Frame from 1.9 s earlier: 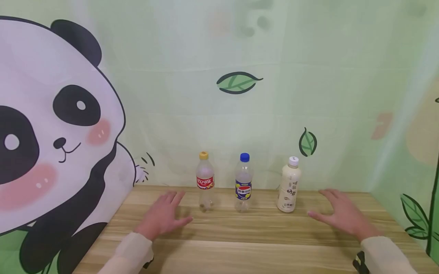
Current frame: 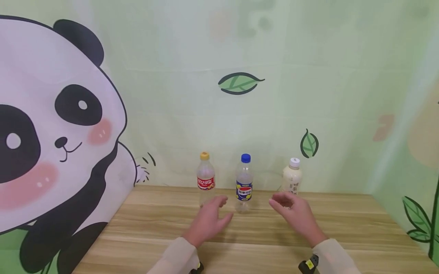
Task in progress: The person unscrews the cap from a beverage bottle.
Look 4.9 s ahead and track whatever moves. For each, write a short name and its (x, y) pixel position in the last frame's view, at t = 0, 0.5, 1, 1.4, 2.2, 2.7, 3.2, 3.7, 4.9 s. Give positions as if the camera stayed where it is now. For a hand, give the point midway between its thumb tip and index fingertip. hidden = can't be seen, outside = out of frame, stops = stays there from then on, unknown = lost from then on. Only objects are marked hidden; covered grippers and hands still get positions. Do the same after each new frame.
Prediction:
clear Pepsi bottle with blue label: (244, 186) (244, 186) (244, 186) (244, 186) (244, 186) (244, 184) (244, 183) (245, 185) (249, 196)
blue bottle cap: (246, 158) (246, 158) (246, 158) (246, 158) (246, 158) (246, 157) (246, 157) (248, 159) (253, 167)
left hand: (227, 200) (231, 196) (234, 194) (235, 190) (239, 183) (243, 180) (245, 181) (246, 182) (251, 191)
right hand: (263, 193) (253, 182) (250, 173) (250, 168) (245, 156) (241, 155) (239, 155) (239, 156) (243, 164)

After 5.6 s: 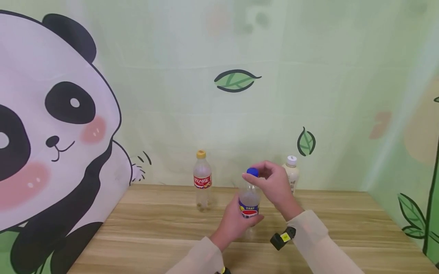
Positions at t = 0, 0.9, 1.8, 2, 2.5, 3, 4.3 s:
clear Pepsi bottle with blue label: (249, 206) (250, 220) (250, 226) stops
blue bottle cap: (252, 173) (253, 185) stops
left hand: (252, 198) (253, 212) (254, 219) stops
right hand: (242, 170) (242, 183) stops

